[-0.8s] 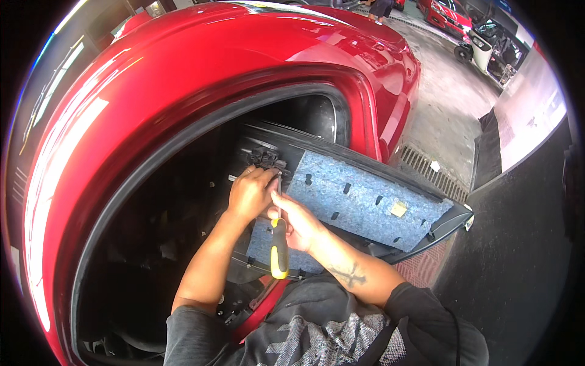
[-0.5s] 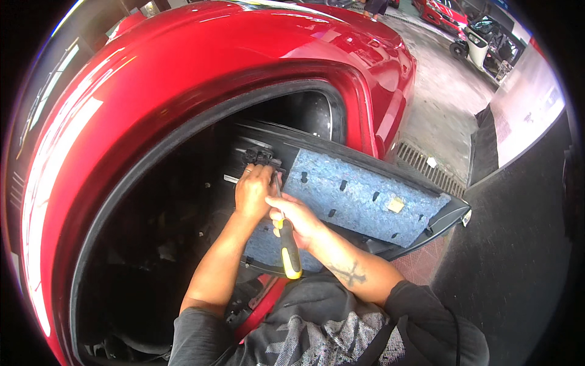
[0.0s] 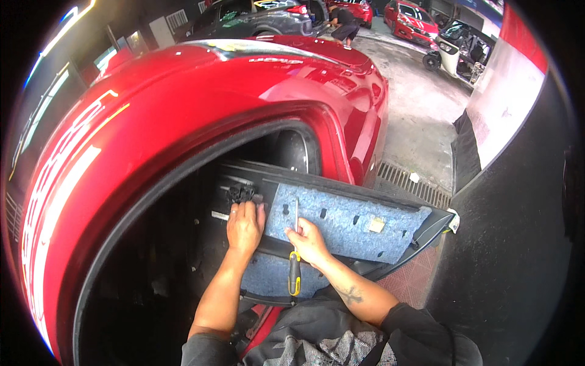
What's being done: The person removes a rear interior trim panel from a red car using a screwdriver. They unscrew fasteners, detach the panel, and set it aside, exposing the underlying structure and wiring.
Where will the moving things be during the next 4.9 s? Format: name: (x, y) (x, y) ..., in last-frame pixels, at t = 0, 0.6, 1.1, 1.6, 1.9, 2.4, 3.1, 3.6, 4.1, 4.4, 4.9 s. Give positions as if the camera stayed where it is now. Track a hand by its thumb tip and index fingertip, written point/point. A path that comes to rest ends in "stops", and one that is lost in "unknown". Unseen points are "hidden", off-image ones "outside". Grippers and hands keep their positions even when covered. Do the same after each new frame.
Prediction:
yellow and black screwdriver: (295, 253) (296, 249) (295, 249) (295, 249) (296, 249) (302, 250) (299, 261) (296, 263) (296, 270) (296, 277) (287, 278)
small metal screw: hidden hidden hidden hidden hidden (255, 239) (263, 240) (270, 241) (247, 229) (248, 231) (250, 220)
left hand: (262, 207)/(255, 209) (262, 208)/(256, 207) (261, 206)/(256, 209) (262, 208)/(256, 208) (263, 207)/(257, 211) (241, 229)/(248, 235) (246, 240)/(249, 242) (262, 242)/(267, 238) (241, 229)/(247, 226) (241, 229)/(247, 227) (246, 222)/(253, 222)
right hand: (286, 230)/(294, 237) (288, 226)/(294, 231) (289, 225)/(295, 231) (289, 225)/(295, 231) (289, 224)/(296, 230) (295, 221)/(299, 230) (276, 240)/(275, 236) (274, 241)/(273, 237) (268, 249)/(258, 244) (269, 249)/(258, 248) (267, 243)/(261, 250)

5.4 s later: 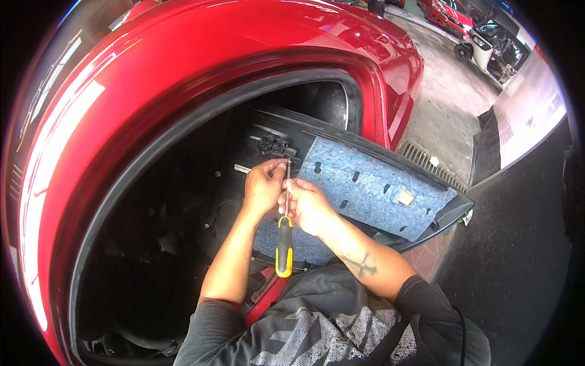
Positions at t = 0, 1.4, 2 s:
yellow and black screwdriver: (285, 223) (425, 226) hidden
left hand: (282, 165)/(283, 163) (211, 259)/(213, 262) (266, 316)/(269, 314)
right hand: (289, 181)/(283, 187) (416, 180)/(417, 170) (416, 165)/(422, 161)

